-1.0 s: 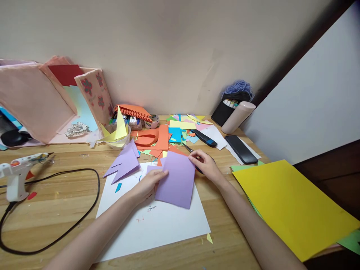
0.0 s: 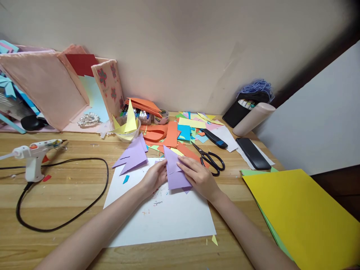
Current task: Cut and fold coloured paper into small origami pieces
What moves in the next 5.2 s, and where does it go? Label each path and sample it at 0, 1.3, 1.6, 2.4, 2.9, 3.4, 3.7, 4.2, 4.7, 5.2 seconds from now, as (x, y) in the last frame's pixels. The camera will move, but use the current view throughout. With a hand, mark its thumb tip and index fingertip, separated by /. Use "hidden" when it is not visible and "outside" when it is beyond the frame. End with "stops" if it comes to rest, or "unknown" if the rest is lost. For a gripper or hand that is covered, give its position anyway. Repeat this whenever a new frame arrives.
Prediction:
purple paper sheet: (177, 171) (180, 175) (180, 177) (183, 187) (182, 194) (182, 194) (180, 197) (180, 196) (180, 196) (177, 205)
left hand: (168, 161)/(177, 159) (175, 164)/(180, 168) (175, 165)/(177, 172) (181, 171)/(181, 182) (184, 177)/(182, 186) (184, 177)/(178, 186) (183, 179)/(178, 188) (182, 177)/(179, 188) (183, 178)/(176, 187) (185, 173)/(180, 174)
right hand: (186, 171)/(175, 164) (186, 173)/(186, 169) (185, 174)/(187, 172) (184, 167)/(184, 171) (188, 163)/(185, 167) (186, 163)/(190, 171) (190, 160)/(191, 168) (185, 174)/(185, 172) (190, 160)/(190, 171) (180, 176)/(186, 181)

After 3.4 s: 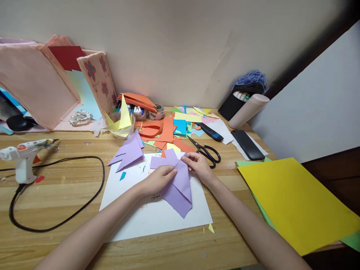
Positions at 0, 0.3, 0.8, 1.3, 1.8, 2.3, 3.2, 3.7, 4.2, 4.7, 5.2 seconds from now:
black scissors: (204, 150) (204, 150) (204, 150) (204, 150) (204, 150) (204, 150) (202, 150) (209, 149) (198, 173) stops
purple paper sheet: (178, 187) (177, 190) (177, 189) (177, 189) (174, 198) (163, 171) (179, 165) (173, 148) (163, 136) (168, 138) (172, 141)
left hand: (180, 171)/(175, 179) (180, 173)/(175, 182) (179, 171)/(176, 181) (179, 172)/(173, 181) (181, 167)/(176, 168) (162, 142)/(160, 148) (176, 165)/(167, 169) (168, 151)/(164, 158) (158, 140)/(157, 148) (161, 143)/(159, 152) (164, 146)/(165, 152)
right hand: (182, 157)/(186, 164) (185, 154)/(187, 162) (182, 168)/(181, 166) (186, 154)/(187, 165) (177, 170)/(182, 174) (173, 170)/(176, 173) (203, 153)/(200, 153) (203, 152)/(205, 153) (204, 166)/(189, 181) (201, 171)/(189, 183) (200, 171)/(187, 182)

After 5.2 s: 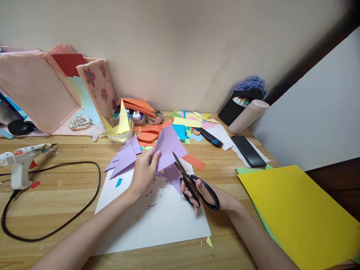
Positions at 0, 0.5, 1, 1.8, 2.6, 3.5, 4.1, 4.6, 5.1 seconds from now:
black scissors: (192, 184) (191, 184) (190, 182) (188, 181) (187, 181) (187, 181) (188, 184) (183, 188) (183, 187)
purple paper sheet: (169, 148) (169, 148) (167, 147) (168, 148) (170, 152) (171, 158) (172, 160) (166, 173) (165, 174)
left hand: (161, 153)/(162, 159) (161, 152)/(162, 159) (159, 151)/(157, 161) (163, 152)/(162, 161) (166, 154)/(164, 164) (170, 158)/(168, 168) (171, 159)/(169, 170) (163, 156)/(161, 168) (165, 156)/(161, 169)
right hand: (197, 181)/(184, 191) (194, 182)/(186, 192) (185, 182)/(188, 190) (186, 183)/(185, 190) (184, 182)/(183, 189) (182, 180)/(180, 186) (184, 179)/(184, 187) (184, 186)/(177, 195) (182, 186)/(178, 195)

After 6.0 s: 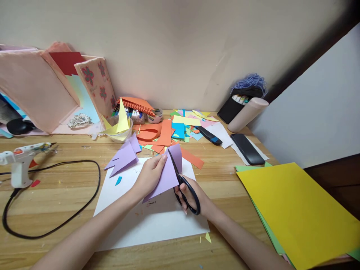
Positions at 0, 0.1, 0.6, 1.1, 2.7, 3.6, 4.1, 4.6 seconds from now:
black scissors: (182, 184) (182, 184) (182, 183) (194, 169) (209, 159) stops
purple paper sheet: (165, 175) (165, 176) (166, 177) (141, 155) (124, 158) stops
bunch of purple paper strips: (173, 177) (173, 177) (173, 177) (173, 177) (177, 165) (180, 165) (179, 167) (180, 170)
left hand: (168, 156)/(165, 169) (168, 156)/(165, 169) (169, 156)/(167, 169) (145, 137)/(142, 150) (172, 163)/(167, 155) (167, 163)/(177, 161) (167, 162)/(175, 162) (172, 171)/(180, 167)
right hand: (180, 183)/(176, 190) (180, 183)/(176, 190) (179, 184)/(177, 191) (188, 166)/(188, 175) (184, 169)/(186, 161) (191, 166)/(188, 167) (187, 167)/(186, 159) (190, 175)/(184, 159)

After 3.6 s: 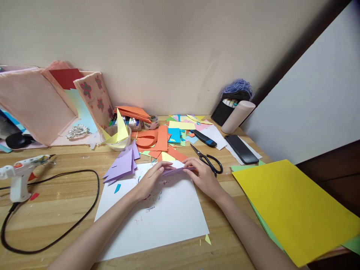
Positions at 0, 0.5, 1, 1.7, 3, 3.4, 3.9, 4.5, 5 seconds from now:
stack of folded purple paper triangles: (122, 166) (122, 166) (122, 166) (122, 166) (122, 161) (126, 163) (129, 166) (155, 164) (157, 181)
bunch of purple paper strips: (175, 169) (175, 170) (176, 174) (175, 174) (189, 137) stops
left hand: (164, 168)/(173, 165) (164, 166)/(172, 166) (169, 175)/(177, 171) (170, 174)/(174, 176) (117, 162)/(119, 158) (127, 169)/(118, 162) (126, 169)/(125, 177) (138, 173)/(136, 160) (149, 184)/(148, 170)
right hand: (187, 169)/(184, 170) (183, 170)/(182, 163) (187, 178)/(180, 163) (181, 176)/(173, 168) (195, 140)/(196, 135) (182, 161)/(179, 154) (172, 167)/(169, 165) (164, 177)/(160, 175) (164, 185)/(163, 179)

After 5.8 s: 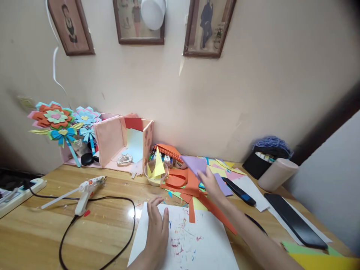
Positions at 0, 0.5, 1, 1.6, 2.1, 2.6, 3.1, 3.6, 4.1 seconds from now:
stack of folded purple paper triangles: (195, 166) (179, 155) (168, 148) hidden hidden hidden (170, 148) stops
light blue paper sheets: (134, 145) (134, 145) (134, 145) (134, 145) (135, 147) (130, 139) (195, 178) (189, 213) (182, 214)
left hand: (164, 210)/(164, 201) (163, 212)/(165, 202) (163, 213)/(165, 203) (155, 205)/(157, 197) (154, 205)/(158, 199) unknown

